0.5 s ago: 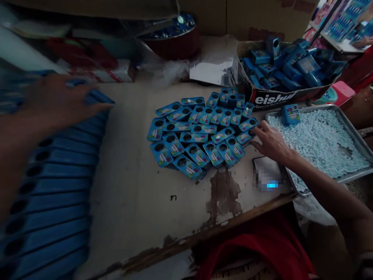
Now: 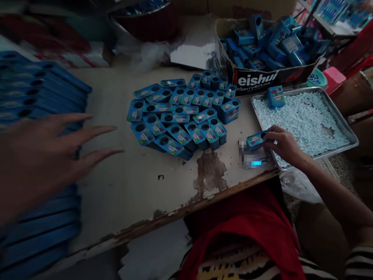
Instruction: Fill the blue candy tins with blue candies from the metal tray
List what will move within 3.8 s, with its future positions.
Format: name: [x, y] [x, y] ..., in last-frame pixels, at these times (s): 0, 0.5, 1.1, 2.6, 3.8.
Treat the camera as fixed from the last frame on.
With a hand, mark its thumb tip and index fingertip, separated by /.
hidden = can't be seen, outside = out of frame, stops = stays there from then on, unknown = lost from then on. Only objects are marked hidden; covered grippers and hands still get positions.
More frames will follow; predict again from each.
right hand: [261, 140]/[261, 142] [277, 156]/[274, 135] [286, 133]/[287, 133] [274, 130]/[274, 129] [264, 104]/[267, 106]

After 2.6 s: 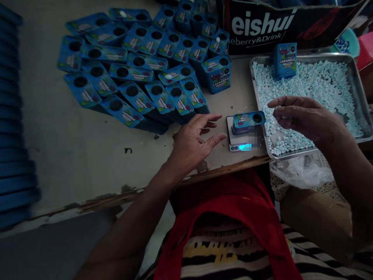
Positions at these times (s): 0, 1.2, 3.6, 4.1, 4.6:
blue candy tin: [248, 122] [248, 121] outside hidden hidden
left hand: [227, 134]/[222, 117] [250, 134]/[248, 103] outside outside [119, 157]/[131, 151]
right hand: [271, 108]/[272, 107] [265, 67]/[270, 73] unknown

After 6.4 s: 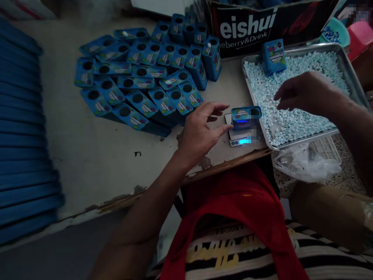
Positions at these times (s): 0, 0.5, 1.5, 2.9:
left hand: [231, 126]/[228, 107] [243, 127]/[235, 102] [227, 128]/[222, 109] [223, 131]/[217, 111]
right hand: [276, 109]/[274, 102] [259, 105]/[259, 101] [273, 107]/[278, 109] [271, 104]/[270, 101]

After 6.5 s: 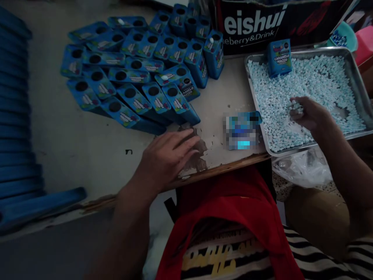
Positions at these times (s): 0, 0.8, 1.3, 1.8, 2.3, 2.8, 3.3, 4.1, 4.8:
blue candy tin: [244, 122] [244, 122] [244, 122] [244, 122] [244, 122] [244, 122] [244, 122] [250, 121] outside
left hand: [194, 148]/[200, 139] [200, 149]/[206, 138] [198, 147]/[206, 132] [206, 147]/[209, 125] [220, 144]/[216, 119] [226, 144]/[223, 117] [227, 132]/[220, 104] [249, 131]/[250, 116] [14, 185]/[33, 159]
right hand: [289, 96]/[289, 103] [248, 115]/[251, 116] [243, 123]/[250, 120] [283, 112]/[288, 109] [252, 106]/[255, 105] [255, 118]/[254, 119] [291, 112]/[297, 106] unknown

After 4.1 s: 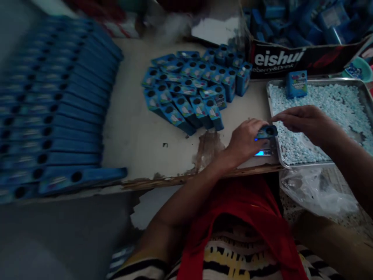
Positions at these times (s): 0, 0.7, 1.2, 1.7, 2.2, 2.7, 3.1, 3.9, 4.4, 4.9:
blue candy tin: [266, 132] [85, 157] [102, 168] stops
blue candy tin: [214, 113] [214, 113] [262, 129] [260, 132] stops
left hand: [263, 142]/[266, 128] [94, 157]/[106, 141] [110, 169]/[117, 152] [157, 161]/[162, 145] [202, 151]/[209, 146] [232, 151]/[237, 143] [226, 149]/[228, 140] [229, 144]/[229, 134] [249, 144]/[247, 124] [249, 146]/[248, 123]

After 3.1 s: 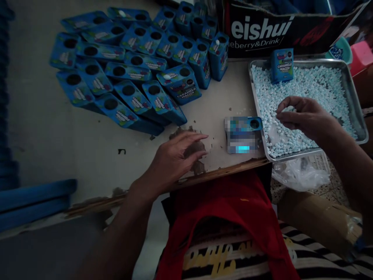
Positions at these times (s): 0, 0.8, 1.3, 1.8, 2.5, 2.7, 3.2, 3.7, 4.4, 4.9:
blue candy tin: [245, 126] [245, 126] [245, 126] [245, 126] [245, 126] [248, 124] [246, 125] [161, 137] outside [9, 173]
blue candy tin: [180, 84] [180, 84] [180, 84] [180, 84] [180, 84] [180, 84] [180, 84] [180, 84] [239, 111] [246, 122]
left hand: [207, 150]/[209, 138] [209, 144]/[208, 130] [233, 141]/[229, 117] [234, 144]/[230, 117] [233, 139]/[236, 112] [248, 134]/[252, 108] [243, 137]/[236, 111] [177, 141]/[168, 126] [4, 170]/[20, 148] unknown
right hand: [272, 117]/[279, 113] [282, 104]/[289, 106] [271, 110]/[269, 112] [251, 128]/[243, 116] [279, 101]/[281, 100] [268, 82]/[269, 90] [263, 73]/[270, 89] [204, 87]/[201, 81] [251, 111]/[249, 111] [274, 114]/[275, 117]

